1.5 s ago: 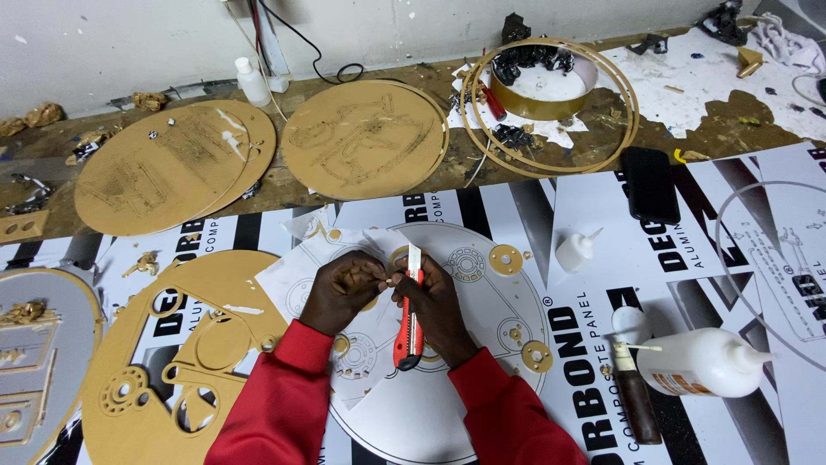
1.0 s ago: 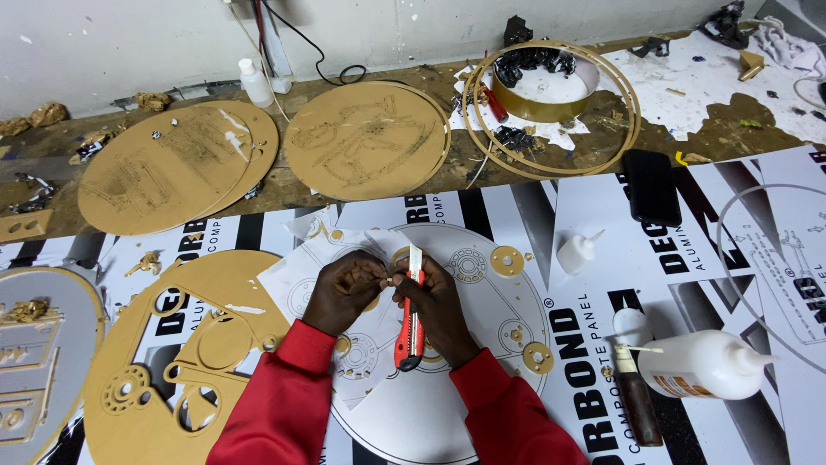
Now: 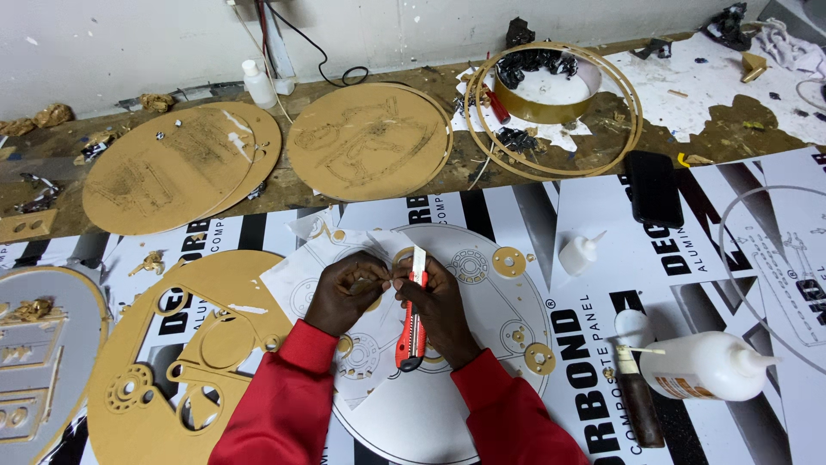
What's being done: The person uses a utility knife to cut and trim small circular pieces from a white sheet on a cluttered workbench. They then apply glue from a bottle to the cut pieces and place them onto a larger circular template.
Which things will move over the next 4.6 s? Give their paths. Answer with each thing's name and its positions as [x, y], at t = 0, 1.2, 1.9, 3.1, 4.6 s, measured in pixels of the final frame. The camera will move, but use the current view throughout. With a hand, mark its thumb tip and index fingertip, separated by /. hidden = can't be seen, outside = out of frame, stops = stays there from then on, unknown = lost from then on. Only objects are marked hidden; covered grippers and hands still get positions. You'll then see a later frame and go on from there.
right hand: [394, 282]/[401, 266] [395, 283]/[404, 262] [394, 282]/[404, 262] [398, 277]/[402, 263] [431, 260]/[425, 249]

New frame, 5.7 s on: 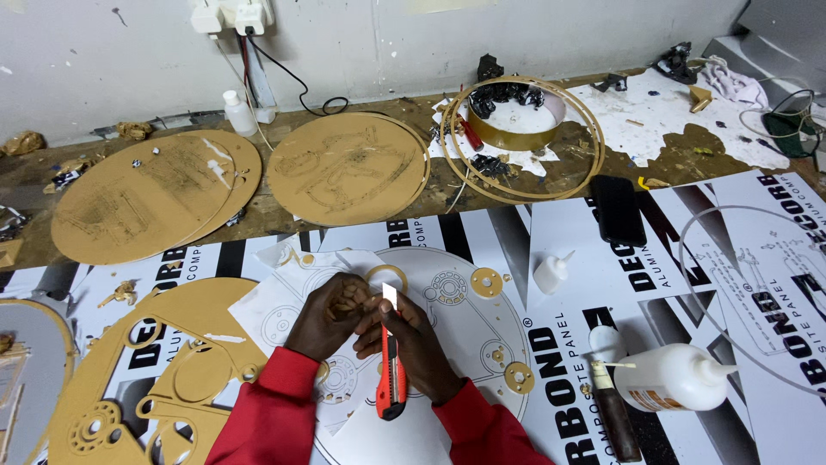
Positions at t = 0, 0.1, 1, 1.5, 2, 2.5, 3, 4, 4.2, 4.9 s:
left hand: [363, 309]/[366, 290] [368, 307]/[364, 289] [363, 305]/[361, 292] [372, 307]/[373, 294] [372, 307]/[369, 290] [373, 305]/[372, 295] [374, 306]/[372, 297] [369, 300]/[362, 288] [363, 297]/[352, 280] [367, 294]/[358, 289]
right hand: [380, 301]/[364, 307] [380, 299]/[366, 310] [382, 301]/[371, 305] [382, 305]/[376, 311] [382, 306]/[376, 309] [380, 306]/[376, 312] [381, 306]/[375, 312] [391, 292]/[372, 303] [390, 292]/[372, 306] [394, 290]/[380, 300]

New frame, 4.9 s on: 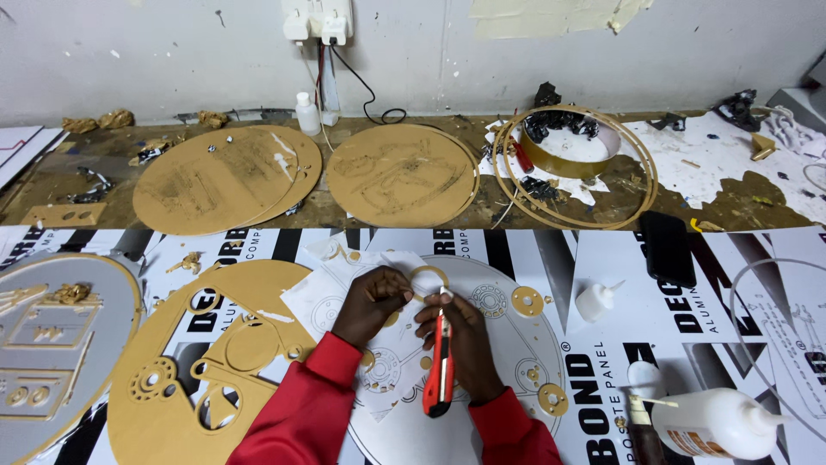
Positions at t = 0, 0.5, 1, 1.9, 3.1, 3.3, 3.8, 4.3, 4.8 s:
red utility knife: [440, 359] [457, 346] [461, 345] [463, 350] [432, 374] [432, 374] [443, 361] [437, 366] [436, 370]
tiny cut-out piece: [409, 294] [406, 322] [405, 320] [407, 311] [415, 314] [415, 314] [413, 311] [415, 309] [411, 301]
left hand: [414, 296]/[406, 290] [407, 324]/[414, 316] [406, 323]/[414, 318] [410, 311]/[414, 284] [415, 316]/[411, 302] [412, 318]/[410, 302] [413, 318]/[409, 298] [415, 312]/[408, 296] [409, 303]/[404, 292]
right hand: [442, 296]/[426, 303] [469, 288]/[449, 291] [475, 286]/[456, 288] [460, 289]/[454, 291] [423, 312]/[410, 318] [423, 311]/[411, 319] [435, 306]/[438, 316] [430, 304]/[427, 314] [433, 307]/[420, 312]

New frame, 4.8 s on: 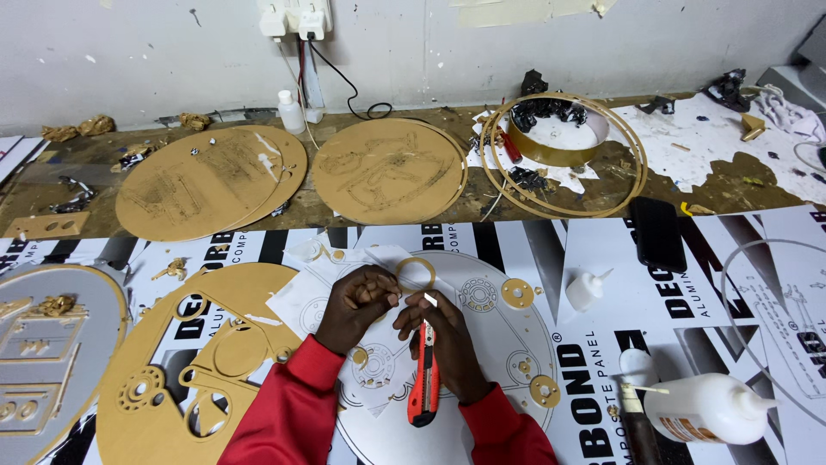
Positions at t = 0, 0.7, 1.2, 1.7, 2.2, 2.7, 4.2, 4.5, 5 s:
red utility knife: [425, 366] [442, 351] [427, 367] stops
left hand: [395, 299]/[390, 288] [397, 298]/[390, 288] [392, 287]/[388, 279] [395, 289]/[401, 274] [407, 291]/[408, 284] [409, 294]/[407, 287] [408, 296]/[401, 289] stops
right hand: [420, 302]/[407, 308] [429, 304]/[438, 321] [412, 304]/[398, 293] [418, 307]/[401, 307] [414, 304]/[396, 317] stops

